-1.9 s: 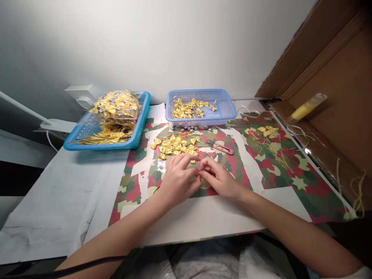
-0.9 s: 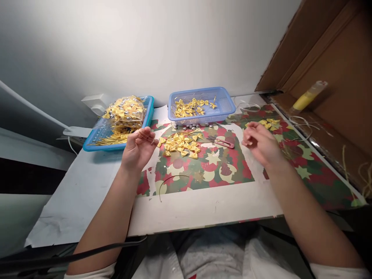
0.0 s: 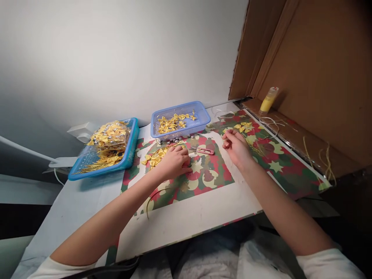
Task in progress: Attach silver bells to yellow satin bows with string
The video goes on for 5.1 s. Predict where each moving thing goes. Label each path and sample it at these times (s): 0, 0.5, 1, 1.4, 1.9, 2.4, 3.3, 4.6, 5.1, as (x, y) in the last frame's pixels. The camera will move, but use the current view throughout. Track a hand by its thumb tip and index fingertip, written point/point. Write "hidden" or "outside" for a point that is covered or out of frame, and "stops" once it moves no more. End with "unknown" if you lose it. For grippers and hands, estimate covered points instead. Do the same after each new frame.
thin yellow string: (208, 151) (192, 130) (237, 112) (232, 131) (214, 146) (210, 143) (221, 139) (249, 79) hidden
left hand: (192, 170)/(186, 167) (171, 123)/(168, 130) (239, 99)/(233, 103) (233, 130)/(233, 128) (210, 141)/(209, 142) (186, 155)/(186, 154) (206, 147)/(203, 148) (252, 52)/(249, 59) (231, 114)/(232, 113)
right hand: (223, 131)/(228, 134) (220, 134)/(225, 136) (186, 174)/(189, 171) (189, 162)/(193, 162) (216, 144)/(218, 145) (229, 136)/(233, 138) (236, 133)/(239, 136) (224, 144)/(225, 146) (221, 149)/(222, 151)

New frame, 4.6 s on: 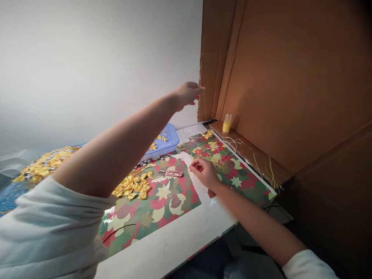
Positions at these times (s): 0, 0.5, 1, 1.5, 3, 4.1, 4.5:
tangle of yellow bows and threads: (213, 147) (212, 152) (212, 152) (216, 149) (218, 160) (217, 158) (216, 156)
left hand: (203, 92)/(202, 96) (198, 137)/(199, 136) (189, 150)/(190, 148) (216, 174)/(217, 155) (220, 160)/(221, 149) (215, 151)/(219, 153) (212, 147)/(211, 139)
right hand: (191, 166)/(192, 168) (189, 171)/(190, 173) (184, 177)/(184, 178) (209, 165)/(209, 167) (240, 151)/(243, 154) stops

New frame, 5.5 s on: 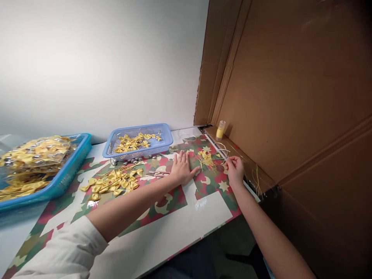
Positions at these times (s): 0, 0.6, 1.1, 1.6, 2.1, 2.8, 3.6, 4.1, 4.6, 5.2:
left hand: (200, 165)/(188, 153) (195, 194)/(198, 170) (208, 165)/(210, 146) (109, 195)/(112, 187) (142, 202)/(147, 203) (120, 196)/(130, 201) (113, 225)/(115, 228) (125, 221)/(119, 222) (129, 222)/(123, 215) (128, 217)/(124, 213)
right hand: (226, 157)/(230, 160) (227, 157)/(231, 160) (228, 158)/(232, 159) (213, 162)/(216, 162) (128, 192)/(137, 194) (133, 195)/(137, 198) (136, 197)/(138, 201) (144, 189)/(148, 189) (159, 180)/(160, 182) (157, 179)/(158, 180)

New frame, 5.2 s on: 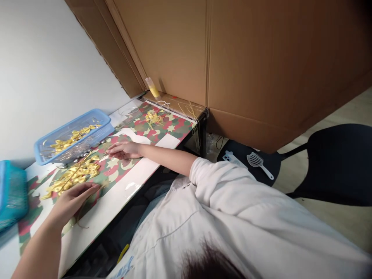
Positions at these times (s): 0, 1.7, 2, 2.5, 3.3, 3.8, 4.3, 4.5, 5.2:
left hand: (101, 188)/(98, 189) (54, 199)/(61, 198) (71, 193)/(77, 194) (75, 192)/(79, 194) (78, 191)/(82, 193) (81, 191)/(85, 192) (84, 191)/(87, 192) stops
right hand: (108, 153)/(108, 153) (157, 106)/(162, 106) (130, 149)/(132, 149) (126, 165)/(127, 165) (164, 108)/(161, 107) (184, 102)/(184, 101) (185, 105)/(185, 105) (184, 103)/(184, 105) (184, 102)/(183, 105)

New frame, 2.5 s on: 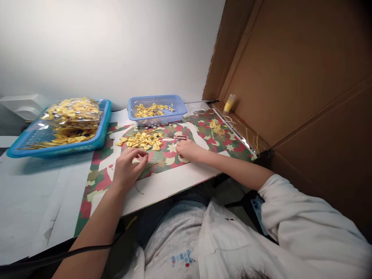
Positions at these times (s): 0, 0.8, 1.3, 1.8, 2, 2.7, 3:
long thin yellow string: (256, 143) (252, 140) stops
right hand: (180, 154)/(179, 154) (238, 127)/(236, 125) (249, 129)/(251, 129) (247, 131)/(248, 131) stops

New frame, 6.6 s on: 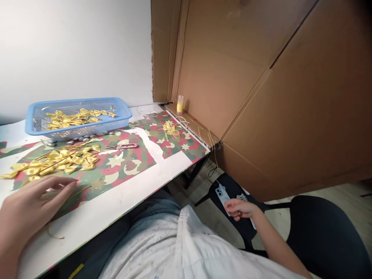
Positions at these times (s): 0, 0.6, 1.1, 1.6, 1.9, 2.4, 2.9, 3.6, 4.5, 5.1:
yellow satin bow: hidden hidden hidden (71, 163) (71, 163) (71, 163) (73, 163) (92, 160) (84, 167) (93, 164)
long thin yellow string: (220, 188) (220, 182) (85, 149) (38, 155) (72, 170) (94, 146) (100, 155) (103, 164) (103, 164) (104, 167)
right hand: (229, 211)/(231, 212) (212, 162)/(213, 164) (75, 148)/(87, 155) (102, 170)/(111, 174) (141, 173)/(151, 179) (121, 150)/(117, 144) (98, 151)/(99, 152) (97, 160)/(98, 161) (102, 158)/(104, 162) (104, 166)/(101, 169)

